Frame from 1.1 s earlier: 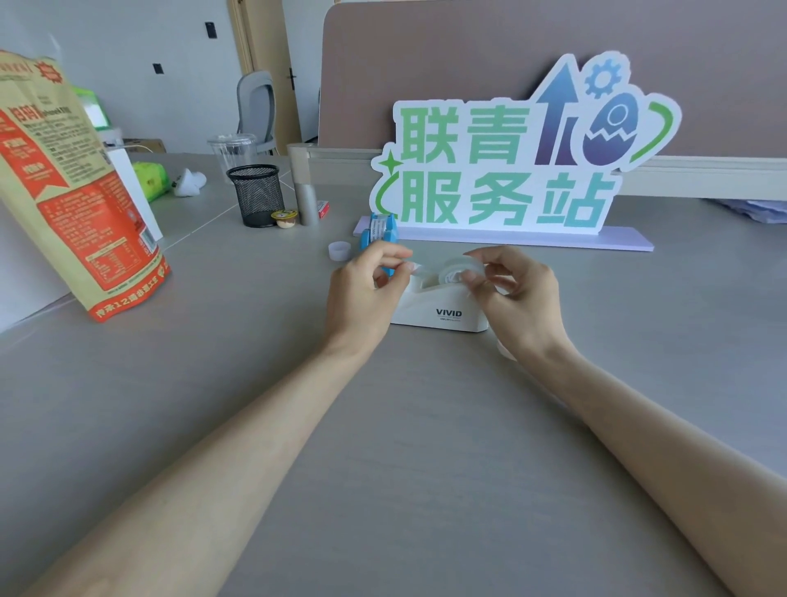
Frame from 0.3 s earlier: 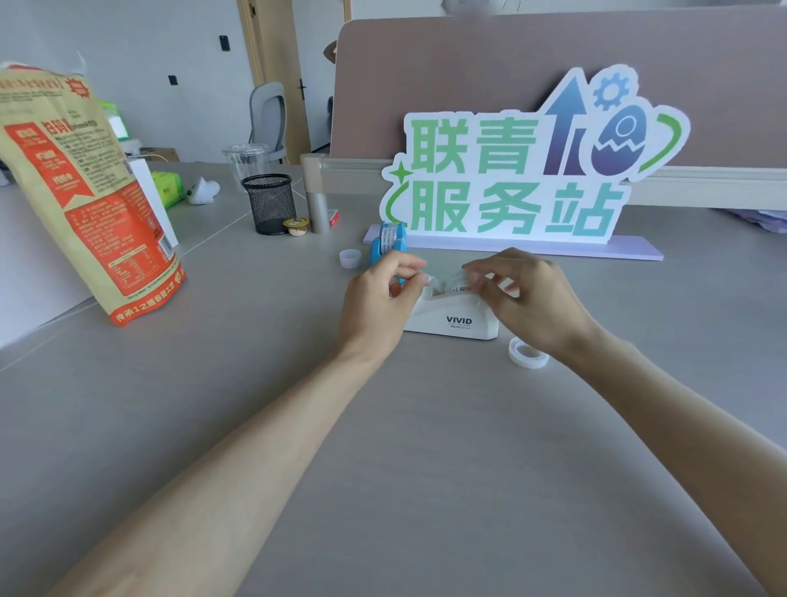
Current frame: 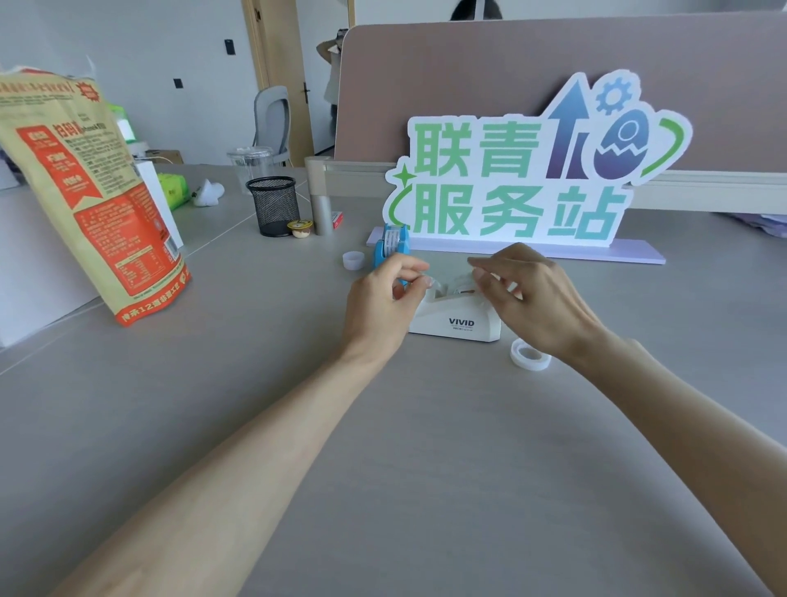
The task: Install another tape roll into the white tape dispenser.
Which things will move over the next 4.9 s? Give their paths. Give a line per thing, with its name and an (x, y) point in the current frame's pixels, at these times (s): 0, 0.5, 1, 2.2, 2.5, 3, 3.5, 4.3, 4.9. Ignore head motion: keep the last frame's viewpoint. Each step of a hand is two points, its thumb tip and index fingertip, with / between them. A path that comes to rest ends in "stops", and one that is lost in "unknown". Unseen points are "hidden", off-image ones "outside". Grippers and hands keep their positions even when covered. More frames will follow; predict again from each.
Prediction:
white tape dispenser: (454, 316) (454, 316) (454, 316) (444, 314) (444, 315) (446, 311) (459, 307) (458, 267) (458, 267)
clear tape roll: (466, 287) (464, 288) (464, 288) (462, 289) (461, 290) (459, 288) (462, 290) (460, 251) (460, 251)
small white tape ring: (530, 356) (530, 356) (530, 356) (530, 356) (530, 356) (530, 356) (530, 356) (530, 356) (541, 318)
left hand: (426, 278)/(426, 269) (422, 274)/(423, 264) (404, 268)/(400, 252) (391, 286)/(385, 278) (388, 301)/(395, 299) (379, 301)/(387, 309) (447, 331)/(442, 291) (438, 284)/(429, 290) (430, 304)/(437, 297)
right hand: (482, 269)/(466, 262) (486, 275)/(488, 300) (487, 275)/(477, 280) (466, 291)/(469, 276) (467, 291)/(469, 276) (460, 314)/(469, 281) (465, 321)/(485, 291) (497, 286)/(492, 289) (522, 323)/(526, 291)

